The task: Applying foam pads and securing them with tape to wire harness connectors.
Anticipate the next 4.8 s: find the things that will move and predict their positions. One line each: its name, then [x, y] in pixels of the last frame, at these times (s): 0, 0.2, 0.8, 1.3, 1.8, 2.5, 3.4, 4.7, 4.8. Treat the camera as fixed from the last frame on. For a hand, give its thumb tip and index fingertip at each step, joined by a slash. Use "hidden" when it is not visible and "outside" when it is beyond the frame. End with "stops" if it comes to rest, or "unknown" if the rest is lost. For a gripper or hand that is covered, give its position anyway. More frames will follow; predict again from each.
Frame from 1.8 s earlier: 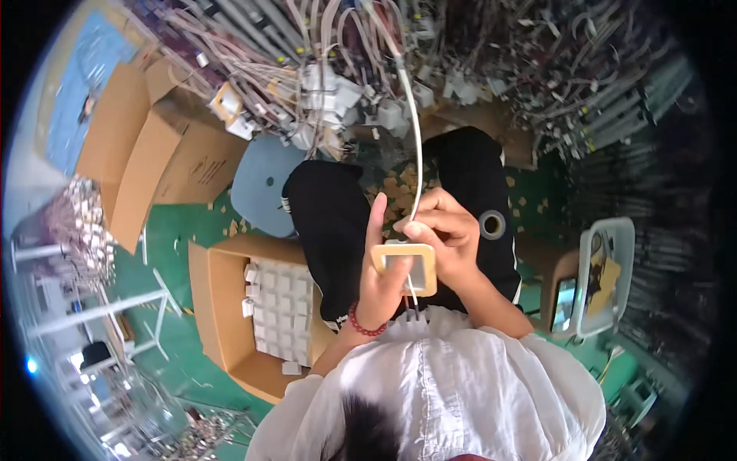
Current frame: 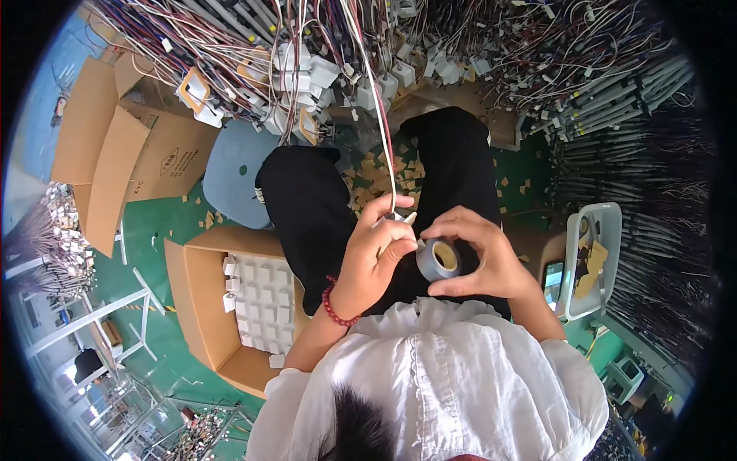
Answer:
wire harness with white square cover: [397, 224] [385, 259] [383, 282] [378, 260] [372, 278] [355, 247] [352, 282] [353, 303] [353, 304]
gray tape roll: [439, 258] [447, 267] [426, 259] [421, 248] [436, 290] [390, 242] [408, 292] [376, 258] [386, 266]
left hand: [421, 244]/[412, 237] [400, 271]/[386, 225] [385, 283]/[354, 170] [379, 265]/[379, 220] [371, 263]/[366, 241] [354, 256]/[347, 261] [352, 266]/[334, 270] [358, 290]/[330, 291] [354, 291]/[329, 291]
right hand: [435, 291]/[430, 236] [452, 294]/[431, 241] [439, 300]/[401, 258] [435, 282]/[381, 230] [459, 314]/[410, 271] [419, 200]/[384, 252] [421, 321]/[382, 279] [389, 289]/[346, 246] [401, 294]/[365, 259]

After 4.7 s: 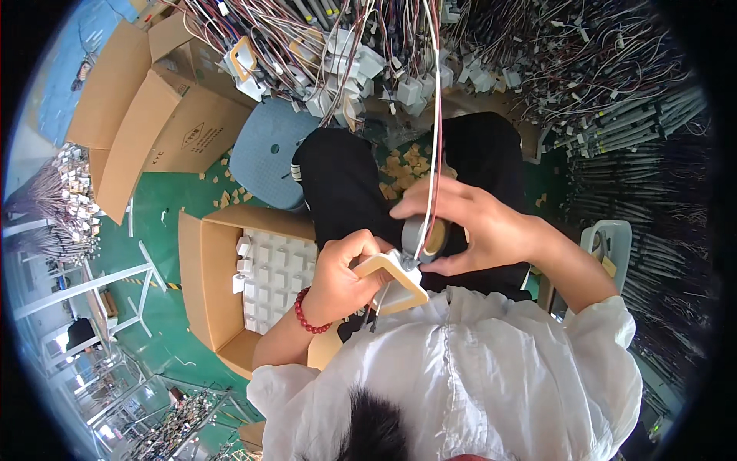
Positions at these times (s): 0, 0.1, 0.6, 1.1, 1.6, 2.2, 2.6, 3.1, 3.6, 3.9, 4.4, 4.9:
wire harness with white square cover: [393, 282] [392, 283] [394, 285] [387, 279] [391, 285] [426, 217] [369, 155] hidden hidden hidden hidden hidden
gray tape roll: [425, 236] [432, 246] [397, 235] [395, 238] [434, 250] [489, 235] [518, 290] hidden hidden hidden [510, 192] [510, 192]
white square cover with yellow rim: hidden hidden hidden hidden hidden hidden hidden hidden hidden [245, 265] [343, 238] [296, 213]
red and white wire with black plug: hidden hidden hidden hidden hidden hidden hidden hidden hidden hidden [357, 83] [313, 90]
left hand: [398, 269]/[371, 268] [394, 271]/[370, 268] [393, 268]/[380, 267] [385, 260]/[384, 243] [401, 279]/[418, 266] [417, 218]/[419, 207] [419, 170]/[420, 154] [228, 222]/[226, 220] [257, 259]/[239, 256] [249, 268]/[244, 259] [308, 219]/[331, 202] [297, 202]/[278, 191]
right hand: [434, 268]/[403, 219] [444, 274]/[416, 236] [432, 262]/[402, 210] [452, 196]/[426, 212] [402, 239]/[369, 209] [472, 225]/[474, 243] [560, 259]/[555, 277] [510, 192]/[504, 185] [505, 200]/[499, 185] [460, 164]/[452, 136] [357, 83]/[364, 90] [295, 96]/[293, 111]

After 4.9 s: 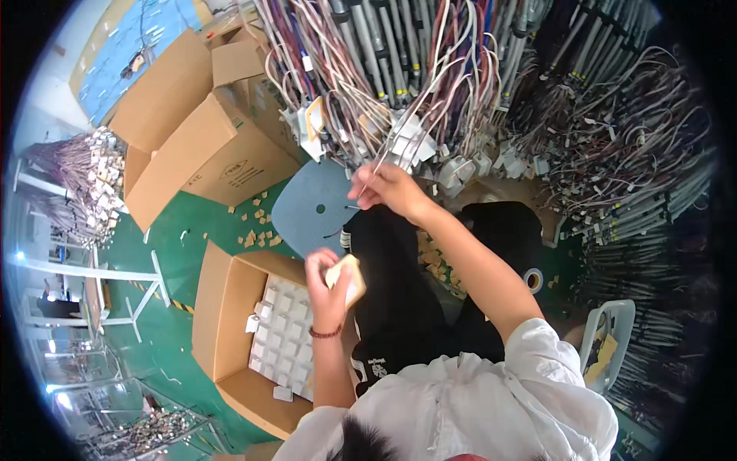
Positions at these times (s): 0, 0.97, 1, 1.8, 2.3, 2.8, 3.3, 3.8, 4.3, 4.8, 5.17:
white square cover with yellow rim: [346, 280] [421, 319] [424, 323] [448, 339] [449, 338] [454, 338] [459, 336] [465, 296] [458, 282] stops
red and white wire with black plug: [378, 168] [495, 251] [498, 257] [511, 289] [508, 288] [476, 261] [458, 259] [442, 247] [451, 235] [474, 239] [471, 241]
left hand: [348, 271]/[332, 256] [427, 299]/[432, 295] [430, 301]/[435, 296] [466, 355]/[449, 304] [469, 349]/[457, 307] [444, 322]/[444, 281] [447, 304]/[461, 294] [457, 290]/[467, 284] [431, 315]/[434, 307] [431, 314]/[451, 297] [404, 303]/[459, 290]
right hand: [362, 172]/[356, 183] [462, 280]/[456, 274] [463, 284]/[458, 278] [470, 332]/[470, 325] [465, 328]/[462, 320] [458, 299]/[447, 299] [467, 283]/[455, 285] [461, 304]/[469, 294] [455, 304]/[452, 300] [455, 297]/[451, 300] [451, 298]/[448, 297]

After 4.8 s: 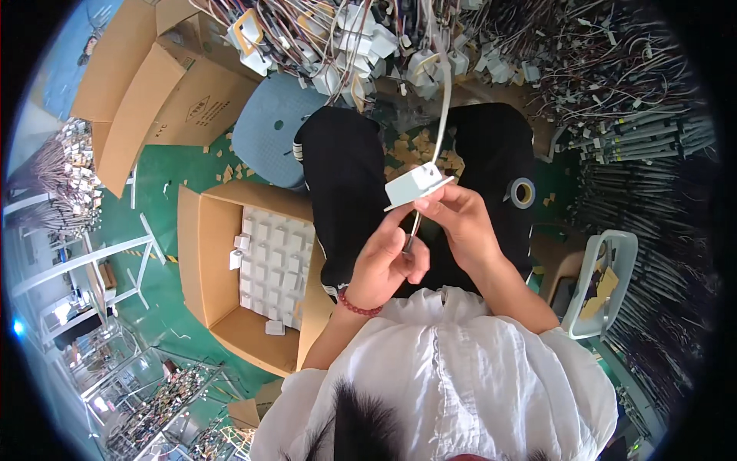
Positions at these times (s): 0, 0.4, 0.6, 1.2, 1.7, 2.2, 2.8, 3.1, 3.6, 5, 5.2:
white square cover with yellow rim: [417, 187] [420, 187] [417, 189] [395, 160] [419, 159] [432, 161] [437, 166] [414, 158] [427, 151] [417, 148] [418, 148]
red and white wire with black plug: [441, 133] [438, 135] [435, 137] [405, 113] [417, 118] [428, 110] [443, 101] [418, 93] [434, 87] [433, 92] [430, 93]
left hand: [391, 225]/[419, 205] [359, 214]/[427, 196] [383, 218]/[423, 197] [380, 248]/[400, 207] [371, 260]/[389, 215] [366, 221]/[370, 202] [398, 199]/[397, 204] [401, 196]/[410, 195] [403, 191]/[415, 189] [409, 194]/[423, 188] [410, 193]/[423, 188]
right hand: [420, 204]/[417, 208] [416, 205]/[414, 205] [413, 206]/[412, 202] [446, 195]/[445, 178] [408, 206]/[395, 197] [415, 216]/[424, 212] [447, 227]/[449, 215] [610, 264]/[609, 263] [588, 281]/[593, 275] [443, 205]/[434, 199] [441, 204]/[436, 200]

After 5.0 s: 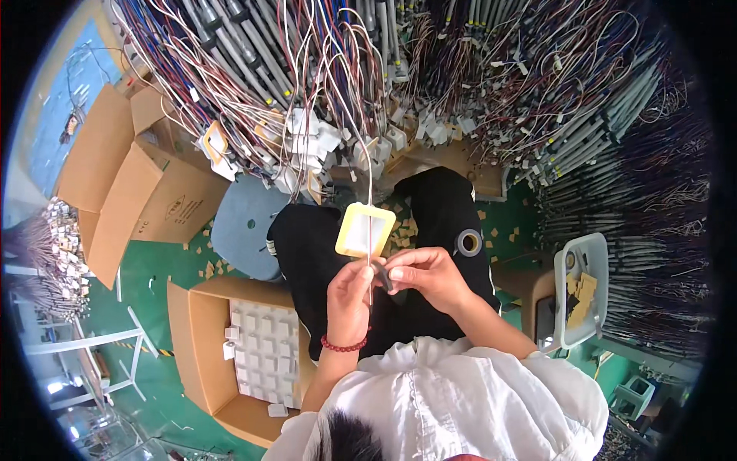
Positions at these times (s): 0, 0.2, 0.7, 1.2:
black foam pad with yellow backing: [383, 277] [384, 275] [387, 275] [390, 253]

